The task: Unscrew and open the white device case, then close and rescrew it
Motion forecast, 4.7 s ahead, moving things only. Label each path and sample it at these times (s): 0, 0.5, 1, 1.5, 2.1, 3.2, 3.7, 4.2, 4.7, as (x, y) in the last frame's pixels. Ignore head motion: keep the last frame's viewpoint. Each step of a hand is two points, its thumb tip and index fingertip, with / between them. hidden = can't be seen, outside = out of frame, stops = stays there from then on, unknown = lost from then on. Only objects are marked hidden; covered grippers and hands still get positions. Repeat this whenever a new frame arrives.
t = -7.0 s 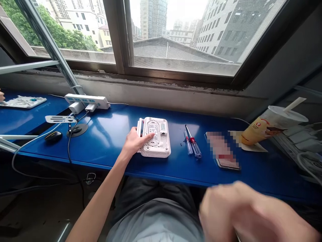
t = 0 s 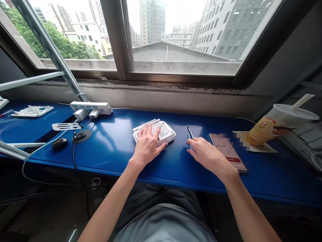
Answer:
white plastic router case: (155, 134) (156, 135) (158, 138) (160, 136) (160, 135) (159, 141) (161, 141) (159, 141) (156, 141)
smaller red-collared screwdriver: hidden hidden (195, 131) (205, 126) (199, 131) (202, 143) (197, 147) (189, 147) (189, 149)
left hand: (166, 142)/(159, 128) (164, 143)/(160, 128) (163, 146)/(163, 133) (163, 143)/(163, 132) (163, 145)/(163, 133) (162, 150)/(162, 137) (159, 146)/(158, 134) (166, 134)/(163, 126) (171, 130)/(168, 129)
right hand: (189, 149)/(186, 147) (190, 145)/(186, 142) (201, 134)/(197, 129) (213, 130)/(206, 128) (206, 133)/(201, 131) (207, 145)/(201, 143) (198, 147)/(192, 147) (198, 150)/(185, 146) (193, 150)/(184, 148)

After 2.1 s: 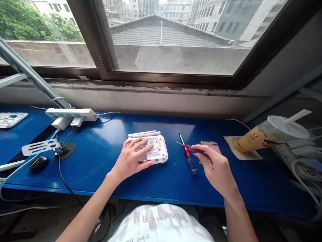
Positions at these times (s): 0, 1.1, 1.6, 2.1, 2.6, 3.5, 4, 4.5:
white plastic router case: (149, 149) (149, 157) (150, 157) (149, 154) stops
smaller red-collared screwdriver: (189, 148) (192, 166) (187, 165) (179, 164) (178, 167) (179, 166) stops
left hand: (152, 161)/(153, 145) (151, 168)/(152, 151) (148, 163)/(147, 147) (156, 148)/(153, 137) (161, 143)/(159, 139) (145, 157)/(143, 142) (148, 163)/(144, 143) (147, 170)/(142, 142)
right hand: (196, 152)/(191, 147) (196, 171)/(191, 165) (187, 167)/(182, 164) (187, 169)/(175, 161) (182, 170)/(174, 165) (183, 170)/(175, 163) (181, 169)/(175, 163) (176, 165)/(174, 164)

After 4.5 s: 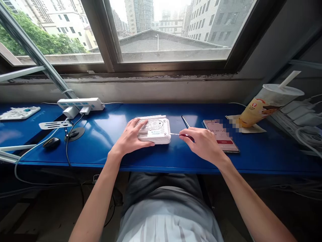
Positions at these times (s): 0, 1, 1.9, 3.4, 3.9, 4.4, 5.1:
smaller red-collared screwdriver: (183, 135) (179, 136) (179, 136) hidden (180, 141) (180, 139) hidden
left hand: (154, 144)/(147, 121) (154, 145)/(148, 122) (152, 142)/(148, 121) (143, 114)/(141, 120) (148, 120)/(145, 115) unknown
right hand: (181, 135)/(179, 136) (182, 136)/(178, 136) (180, 137)/(169, 130) (173, 146)/(165, 138) (177, 141)/(168, 136) (179, 137)/(168, 136) (179, 138)/(166, 135)

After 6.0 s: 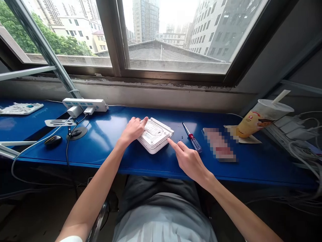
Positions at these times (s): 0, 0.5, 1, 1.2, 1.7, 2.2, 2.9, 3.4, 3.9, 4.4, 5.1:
white plastic router case: (154, 135) (152, 136) (152, 135) (154, 137) (154, 136) (153, 136) (153, 138) (152, 141) (151, 140) (152, 139) (150, 135)
smaller red-collared screwdriver: hidden hidden (179, 146) (177, 148) hidden hidden hidden hidden hidden hidden (186, 136)
left hand: (147, 117)/(144, 125) (153, 122)/(150, 120) (165, 133)/(157, 121) (164, 134)/(162, 122) (155, 132)/(153, 123) (160, 131)/(155, 120) (160, 146)/(156, 124) (157, 147)/(155, 124) (159, 144)/(157, 126) (159, 144)/(154, 125) (147, 143)/(150, 119)
right hand: (178, 148)/(168, 138) (170, 155)/(159, 147) (175, 145)/(168, 143) (172, 146)/(165, 144) (172, 145)/(167, 144) (174, 139)/(170, 144) (173, 147)/(163, 138) (172, 149)/(160, 140) (172, 148)/(161, 139) (171, 148)/(161, 139) (185, 137)/(179, 129)

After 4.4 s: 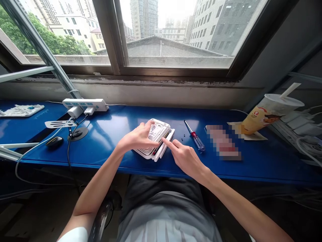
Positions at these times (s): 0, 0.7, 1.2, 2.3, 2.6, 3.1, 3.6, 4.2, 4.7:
white plastic router case: (153, 139) (151, 135) (146, 129) (154, 135) stops
smaller red-collared screwdriver: hidden (188, 135) (176, 135) (181, 146) (182, 146) (182, 146) hidden hidden hidden
left hand: (160, 144)/(155, 124) (149, 143)/(151, 119) (141, 119)/(137, 113) (155, 141)/(152, 121) (153, 141)/(150, 120) (152, 143)/(150, 120) (152, 145)/(150, 119) stops
right hand: (173, 147)/(163, 139) (187, 136)/(181, 128) (178, 137)/(168, 133) (183, 145)/(170, 145) (183, 144)/(171, 144) (184, 145)/(173, 144) (183, 148)/(171, 142) stops

